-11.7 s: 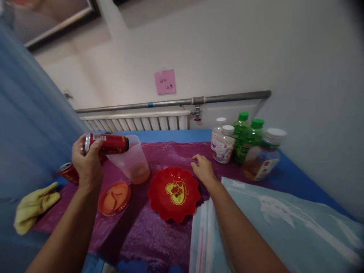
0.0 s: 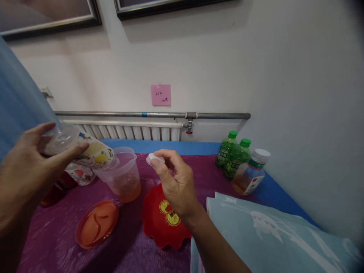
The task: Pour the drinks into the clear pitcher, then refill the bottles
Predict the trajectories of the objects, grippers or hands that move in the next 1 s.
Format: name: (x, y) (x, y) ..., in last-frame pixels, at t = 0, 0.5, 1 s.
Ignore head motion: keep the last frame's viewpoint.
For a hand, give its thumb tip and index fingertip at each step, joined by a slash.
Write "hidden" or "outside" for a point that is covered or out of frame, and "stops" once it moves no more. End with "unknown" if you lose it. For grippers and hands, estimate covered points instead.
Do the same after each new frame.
right hand: (152, 160)/(152, 157) (150, 162)/(150, 161) (147, 162)/(147, 162)

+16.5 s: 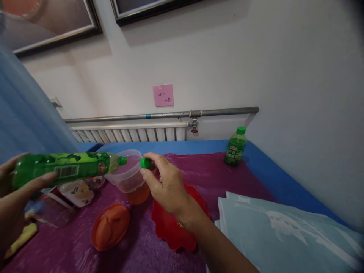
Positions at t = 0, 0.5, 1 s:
green tea bottle: hidden (107, 209) (114, 222)
green bottle cap: (146, 163) (135, 169) (121, 180)
right hand: (144, 169)/(140, 157) (136, 172)/(133, 161) (120, 189)/(116, 170)

